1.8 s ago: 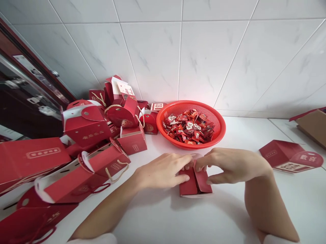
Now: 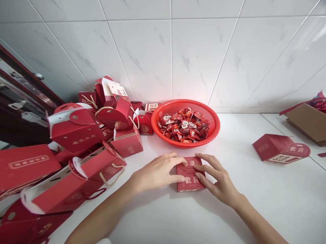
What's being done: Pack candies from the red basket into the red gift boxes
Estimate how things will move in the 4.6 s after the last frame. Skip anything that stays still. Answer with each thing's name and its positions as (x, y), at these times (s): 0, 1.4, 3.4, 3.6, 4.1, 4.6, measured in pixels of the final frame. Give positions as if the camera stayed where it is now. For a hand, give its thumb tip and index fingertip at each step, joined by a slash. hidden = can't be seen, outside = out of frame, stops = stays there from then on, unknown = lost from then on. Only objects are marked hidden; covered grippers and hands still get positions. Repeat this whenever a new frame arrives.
small red gift box with folding flaps: (190, 174) (193, 165) hidden hidden hidden hidden
red tapered gift box with white-edged top: (76, 130) (76, 130) (76, 130) (76, 130) (75, 131) (120, 156)
left hand: (185, 180)/(186, 169) (196, 179)/(198, 162) (24, 123)/(19, 111) outside (61, 124)/(39, 117) (91, 135)/(100, 131)
right hand: (199, 172)/(193, 170) (199, 170)/(194, 156) (245, 144)/(255, 131) (234, 147)/(238, 137) (231, 148)/(231, 142) (230, 148)/(228, 144)

